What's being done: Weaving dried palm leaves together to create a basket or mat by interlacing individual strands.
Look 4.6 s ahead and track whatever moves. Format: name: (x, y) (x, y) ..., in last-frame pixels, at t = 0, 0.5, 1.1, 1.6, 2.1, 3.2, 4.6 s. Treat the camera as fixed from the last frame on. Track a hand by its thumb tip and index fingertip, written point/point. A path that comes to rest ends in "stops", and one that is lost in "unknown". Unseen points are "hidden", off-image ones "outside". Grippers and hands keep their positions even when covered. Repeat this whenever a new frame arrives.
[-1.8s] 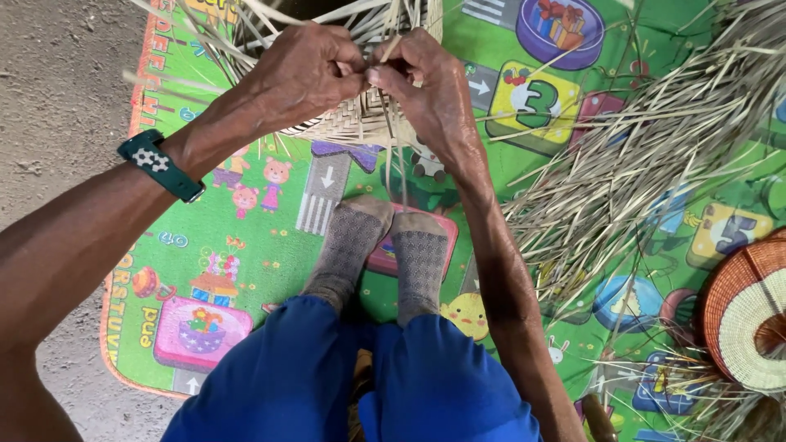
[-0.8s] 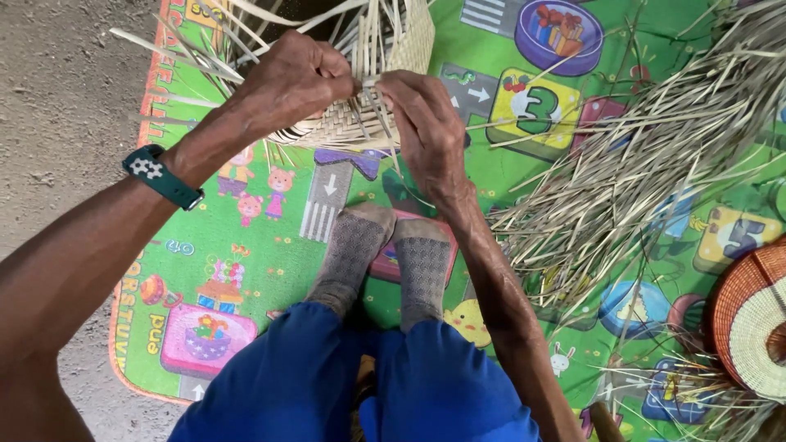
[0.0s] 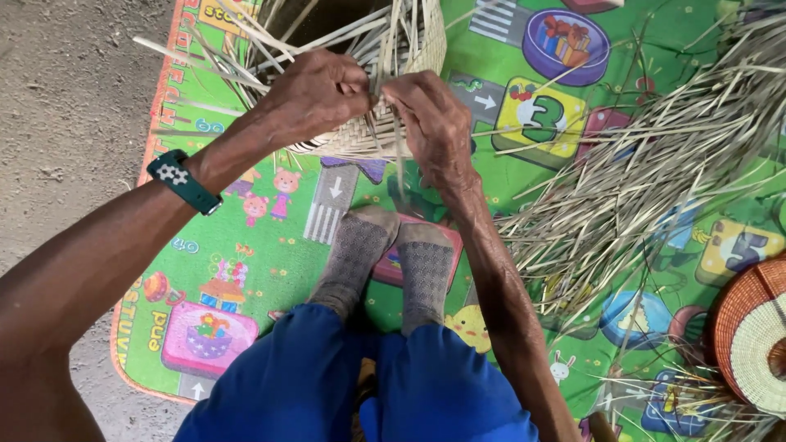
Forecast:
left hand: (372, 105)/(367, 108) (364, 99)/(359, 101) (356, 94)/(350, 106) (364, 103)/(350, 119) (364, 107)/(339, 112) (361, 103)/(335, 120) (365, 101)/(360, 86)
right hand: (388, 96)/(385, 88) (384, 102)/(383, 79) (383, 102)/(381, 108) (382, 120)/(382, 112) (384, 119)/(383, 104) (389, 118)/(392, 103) (363, 167)/(363, 158)

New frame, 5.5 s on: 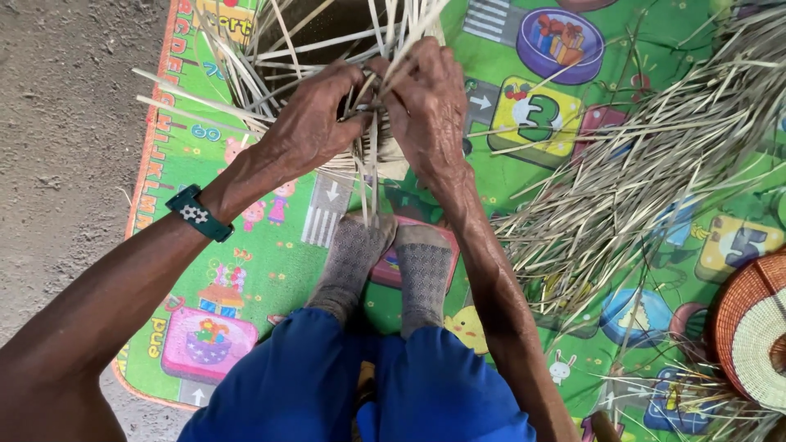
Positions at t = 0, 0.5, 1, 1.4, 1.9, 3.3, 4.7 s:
partly woven palm-leaf basket: (344, 68) (345, 68) (350, 69) (347, 66) (346, 65) (363, 70) (355, 71)
left hand: (367, 119)/(382, 83) (372, 114)/(366, 103) (357, 133)/(349, 139) (364, 111)/(350, 102) (356, 101)/(347, 80) (369, 118)/(356, 115) (327, 113)/(301, 128)
right hand: (374, 75)/(373, 69) (374, 92)/(375, 82) (264, 92)/(245, 20) (437, 119)/(425, 131) (363, 121)/(370, 108) (276, 219)/(266, 199) (360, 133)/(358, 99)

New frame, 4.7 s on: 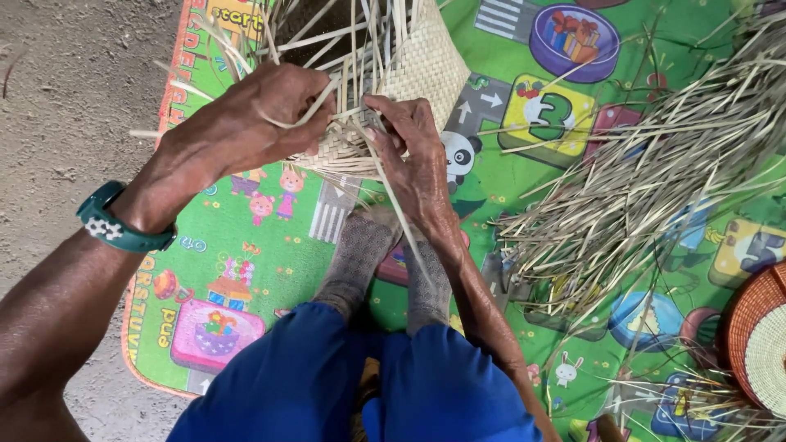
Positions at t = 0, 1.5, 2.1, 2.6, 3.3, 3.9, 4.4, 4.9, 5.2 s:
left hand: (334, 116)/(308, 131) (326, 121)/(311, 131) (334, 122)/(315, 119) (341, 115)/(333, 121) (348, 123)/(349, 116) (347, 114)/(343, 114) (322, 119)/(333, 130) (329, 135)/(339, 138) (336, 140)/(334, 141)
right hand: (368, 135)/(366, 102) (355, 118)/(338, 104) (364, 114)/(374, 123) (378, 108)/(387, 120) (369, 104)/(368, 90) (352, 113)/(349, 92) (357, 110)/(354, 104) stops

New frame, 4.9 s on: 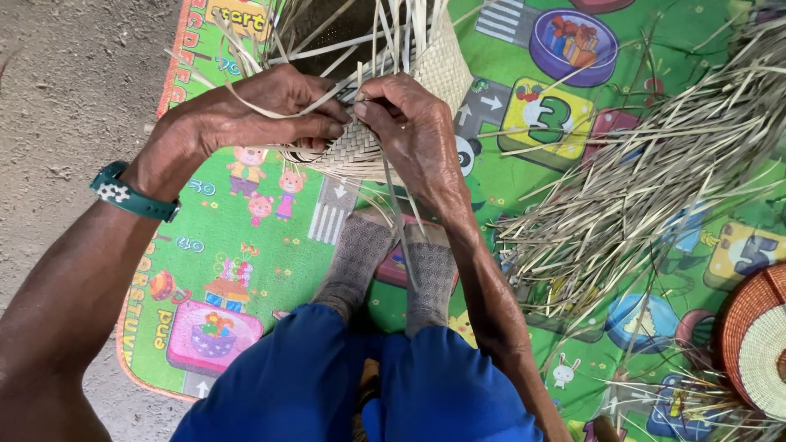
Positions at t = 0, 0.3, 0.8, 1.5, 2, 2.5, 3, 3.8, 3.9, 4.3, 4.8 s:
left hand: (332, 135)/(341, 138) (339, 140)/(337, 142) (340, 135)/(343, 141) (331, 151)/(328, 156) (341, 132)/(351, 138) (341, 147)/(329, 159) (336, 130)/(344, 132) (350, 122)/(352, 131) (357, 128)/(350, 134) (352, 132)/(340, 140) (361, 138)/(352, 136)
right hand: (361, 111)/(358, 104) (358, 115)/(356, 103) (358, 116)/(355, 109) (361, 116)/(360, 109) (360, 118)/(360, 109) (364, 120)/(361, 116) (362, 142)/(357, 138) (431, 162)/(426, 148) (408, 142)/(413, 133) (372, 148)/(373, 124) (376, 132)/(368, 123)

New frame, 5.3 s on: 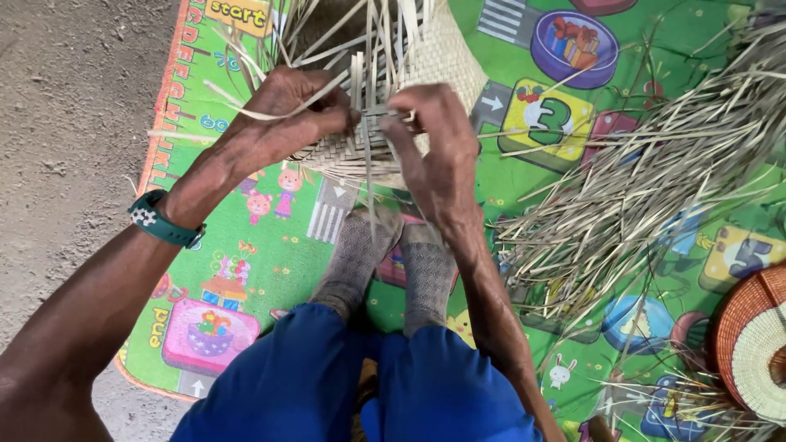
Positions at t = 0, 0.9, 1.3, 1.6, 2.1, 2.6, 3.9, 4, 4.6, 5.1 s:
left hand: (349, 127)/(349, 130) (369, 132)/(326, 141) (360, 128)/(368, 109) (362, 129)/(331, 138) (364, 129)/(364, 118) (356, 111)/(342, 120) (361, 128)/(353, 138) (359, 128)/(353, 137) (353, 127)/(342, 146) (378, 139)/(348, 159)
right hand: (385, 115)/(393, 106) (395, 105)/(393, 107) (376, 126)/(371, 91) (378, 124)/(377, 91) (370, 134)/(371, 95) (348, 208)/(370, 149) (382, 145)/(389, 145) (384, 143)/(392, 146) (380, 139)/(386, 137) (393, 90)/(398, 85)

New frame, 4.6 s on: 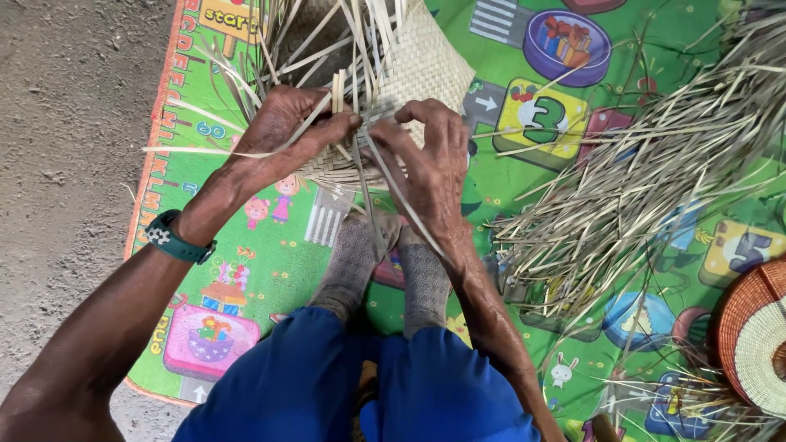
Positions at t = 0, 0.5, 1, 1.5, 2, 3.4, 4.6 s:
partly woven palm-leaf basket: (368, 79) (368, 88) (372, 86) (374, 91) (370, 88) (368, 89) (365, 95)
left hand: (341, 128)/(331, 147) (366, 140)/(336, 160) (359, 136)/(352, 151) (374, 139)/(365, 156) (356, 132)/(357, 136) (356, 136)/(361, 140) (362, 141)/(356, 153)
right hand: (369, 139)/(375, 137) (380, 90)/(385, 85) (396, 166)/(404, 175) (430, 102)/(410, 95) (457, 118)/(446, 119) (384, 153)/(378, 150) (416, 108)/(417, 106)

